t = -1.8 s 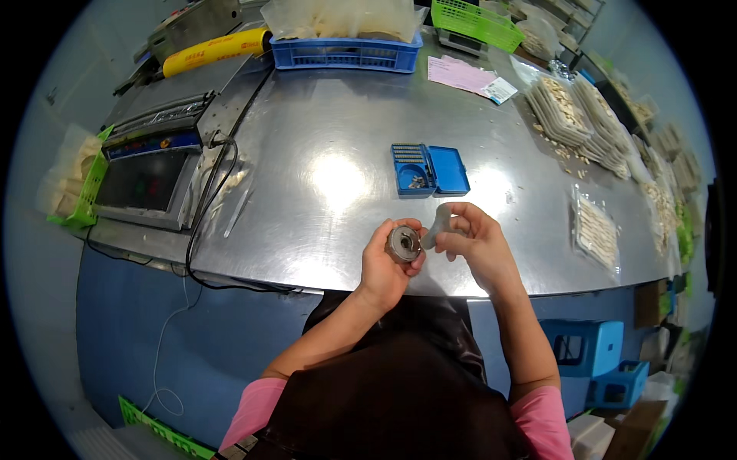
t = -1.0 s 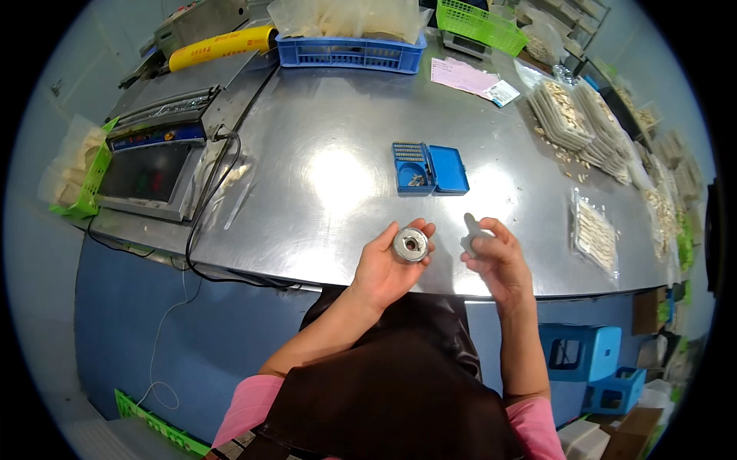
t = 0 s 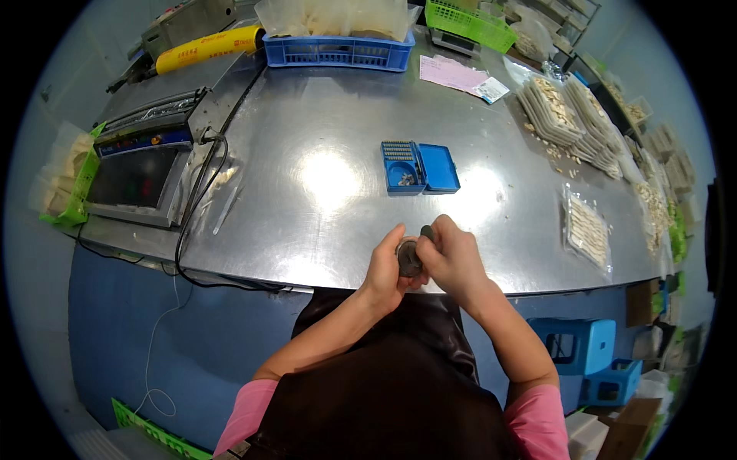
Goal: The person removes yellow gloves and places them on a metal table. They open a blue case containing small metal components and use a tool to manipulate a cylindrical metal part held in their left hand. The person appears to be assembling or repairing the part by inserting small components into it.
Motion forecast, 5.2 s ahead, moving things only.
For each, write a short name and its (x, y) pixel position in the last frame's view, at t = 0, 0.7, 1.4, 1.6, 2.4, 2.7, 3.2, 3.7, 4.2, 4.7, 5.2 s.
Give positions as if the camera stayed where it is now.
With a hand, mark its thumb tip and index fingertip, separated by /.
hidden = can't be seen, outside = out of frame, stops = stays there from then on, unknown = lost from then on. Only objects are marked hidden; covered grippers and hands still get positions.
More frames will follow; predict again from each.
cylindrical metal wheel: (409, 258) (411, 252) (413, 240) (408, 236) stops
flat gray T-shaped key: (424, 243) (423, 240) (446, 214) (436, 230) (429, 216) (426, 211) (413, 229) (425, 228) (424, 232) stops
round metal cap nut: (409, 256) (412, 247) (415, 238) (408, 233) (406, 239) (403, 234) (407, 239) (402, 234) stops
left hand: (400, 226)/(425, 251) (408, 231)/(418, 244) (402, 217)/(425, 223) (392, 214)/(416, 206) (397, 217)/(418, 217) (386, 211)/(412, 209) (389, 216)/(418, 210) (384, 211)/(409, 205) (392, 214)/(417, 210) stops
right hand: (419, 239)/(431, 243) (413, 253)/(423, 239) (435, 223)/(440, 227) (431, 227)/(434, 240) (419, 245)/(414, 237) (421, 220)/(429, 226) (410, 228)/(415, 229) (422, 220)/(427, 232) (417, 239)/(413, 234) (424, 225)/(429, 239) (424, 244)/(413, 241)

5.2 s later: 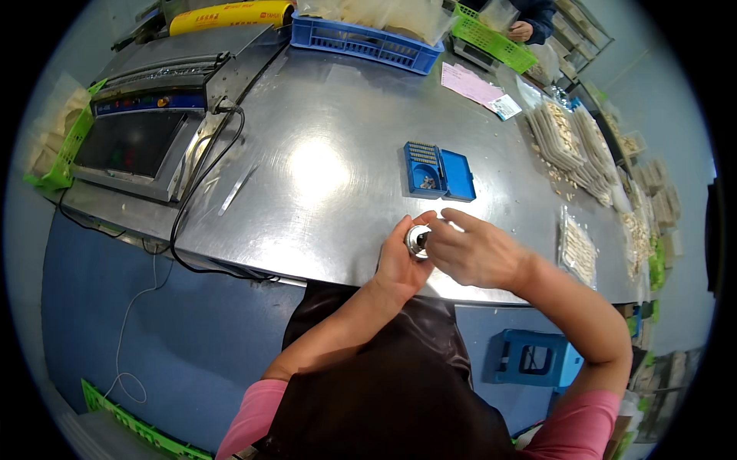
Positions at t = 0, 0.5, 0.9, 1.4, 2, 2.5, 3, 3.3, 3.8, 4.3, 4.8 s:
cylindrical metal wheel: (419, 242) (422, 241) (419, 241) (424, 242) (413, 236) (421, 237) (421, 238) (407, 237) (407, 236) (250, 276) (305, 252)
flat gray T-shaped key: (445, 241) (443, 241) (443, 241) (443, 241) (482, 238) (481, 248) (480, 256) stops
round metal cap nut: (420, 240) (425, 240) (423, 238) (427, 239) (415, 234) (431, 237) (429, 234) (502, 188) (485, 188) (442, 194) hidden
metal tweezers: (237, 191) (237, 191) (237, 191) (237, 191) (237, 191) (237, 191) (237, 191) (237, 191) (237, 191) (232, 196) (375, 214)
thin black ring: hidden hidden hidden hidden hidden hidden hidden (408, 236) (407, 235) (250, 276) (305, 251)
left hand: (408, 219)/(435, 213) (408, 213)/(432, 211) (412, 216)/(436, 214) (409, 215)/(433, 212) (400, 212)/(424, 209) (407, 214)/(431, 211) (413, 211)/(441, 212) (398, 210)/(425, 211) (393, 209)/(422, 210) (224, 254)/(251, 234) (283, 229)/(315, 212)
right hand: (449, 248)/(440, 245) (446, 230)/(445, 241) (447, 250)/(440, 246) (448, 231)/(450, 242) (487, 238)/(483, 226) (445, 255)/(444, 240) (444, 257)/(443, 247) (496, 202)/(499, 200) (493, 195)/(494, 190) (240, 172)/(272, 175) (387, 222)/(389, 207)

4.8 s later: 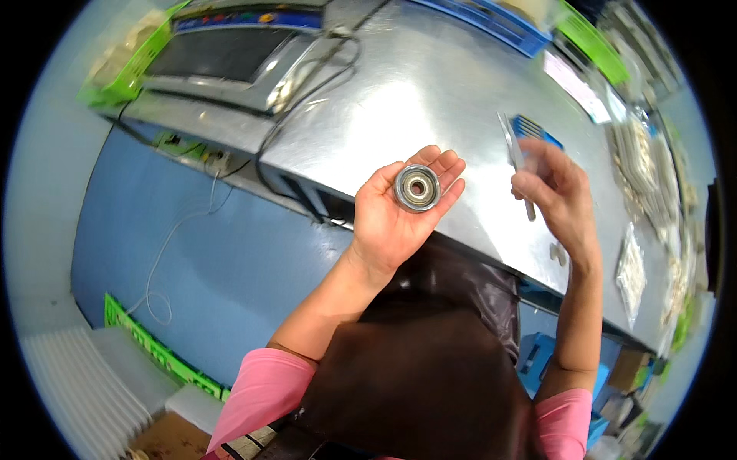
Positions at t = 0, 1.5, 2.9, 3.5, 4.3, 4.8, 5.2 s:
cylindrical metal wheel: (417, 189) (526, 214) (565, 190) (569, 170) (558, 170) stops
metal tweezers: (516, 163) (576, 221) (601, 196) (607, 190) (615, 181) (605, 177) (599, 179)
thin black ring: (417, 187) (538, 212) (562, 183) (604, 182) hidden hidden hidden
left hand: (398, 160)/(437, 151) (524, 182)/(549, 206) (552, 139)/(587, 173) (552, 136)/(579, 155) (544, 143)/(565, 152) stops
right hand: (510, 178)/(512, 165) (562, 222)/(574, 226) (571, 214)/(581, 152) (620, 187)/(619, 175) (603, 194)/(608, 186) (590, 181)/(596, 177) (584, 181)/(589, 177)

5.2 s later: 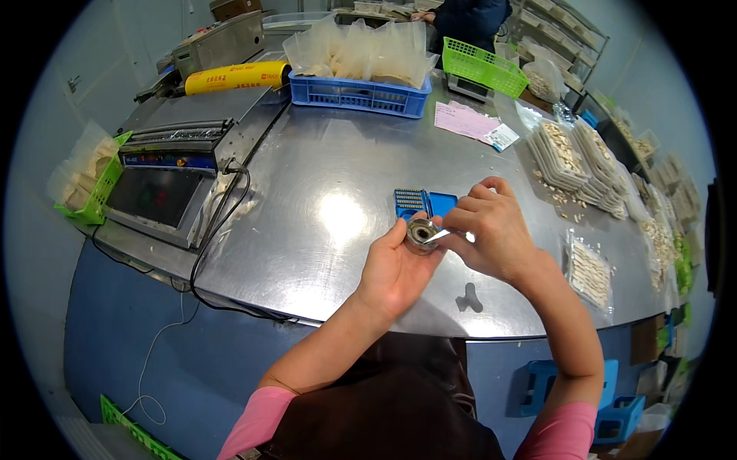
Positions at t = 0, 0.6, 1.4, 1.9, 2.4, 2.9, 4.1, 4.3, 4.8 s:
cylindrical metal wheel: (421, 235) (424, 237) (425, 239) (425, 240) (425, 241) (404, 233) (379, 227) (383, 210) (372, 192)
metal tweezers: (443, 233) (442, 235) (440, 240) (439, 242) (438, 243) (451, 260) (421, 258) (457, 242) (433, 209)
small blue hinged case: (427, 209) (427, 209) (427, 209) (427, 209) (427, 209) (427, 209) (430, 235) stops
right hand: (447, 235)/(452, 229) (448, 238)/(450, 228) (446, 242)/(452, 233) (447, 247)/(449, 234) (445, 247)/(451, 238) (452, 272)/(454, 259) (421, 268)/(427, 256) (447, 247)/(451, 242) (433, 218)/(425, 209)

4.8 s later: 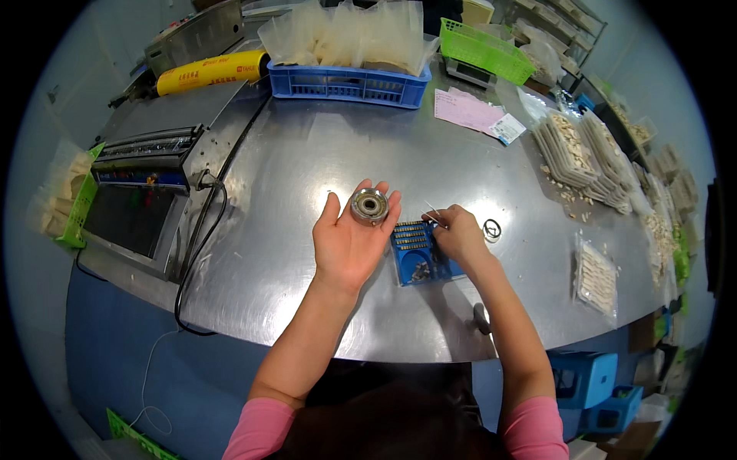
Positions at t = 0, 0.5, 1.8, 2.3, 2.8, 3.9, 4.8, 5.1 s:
cylindrical metal wheel: (368, 206) (367, 205) (372, 211) (372, 212) (373, 213) (338, 214) stops
metal tweezers: (436, 216) (417, 258) (387, 243) (387, 244) (386, 245) (416, 256) stops
left hand: (334, 195)/(371, 184) (335, 198)/(367, 187) (343, 200)/(373, 190) (344, 201)/(373, 191) (345, 202)/(375, 192) (304, 204)/(337, 190) (305, 205)/(340, 190) unknown
right hand: (438, 227)/(428, 216) (406, 261)/(408, 258) (387, 258)/(398, 267) (388, 258)/(398, 269) (387, 258)/(397, 268) (422, 270)/(429, 282) (419, 269)/(426, 281) (418, 269)/(424, 279)

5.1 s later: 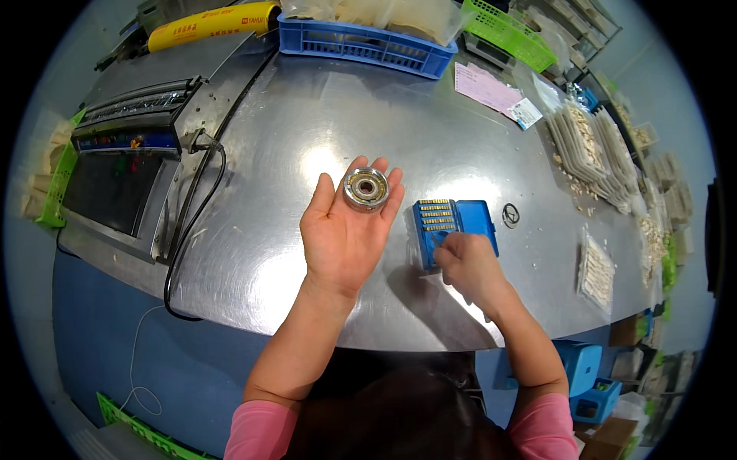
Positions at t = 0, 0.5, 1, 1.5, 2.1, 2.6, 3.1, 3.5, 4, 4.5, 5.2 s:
cylindrical metal wheel: (364, 185) (362, 179) (361, 181) (373, 183) (362, 182) (359, 179) (359, 179) (367, 184) (377, 191) (389, 183) (382, 182)
metal tweezers: (441, 242) (443, 233) (457, 249) (465, 255) (450, 241) (436, 238) (423, 239) (423, 244) (480, 257) (468, 256) (470, 238)
right hand: (442, 252)/(446, 262) (445, 243)/(450, 255) (456, 257)/(458, 255) (470, 259)/(470, 253) (448, 238)/(441, 228) (439, 233)/(433, 223) (436, 235)/(435, 227) (442, 236)/(437, 230) (491, 271)/(487, 266) (474, 274)/(475, 271) (475, 248)/(472, 245)

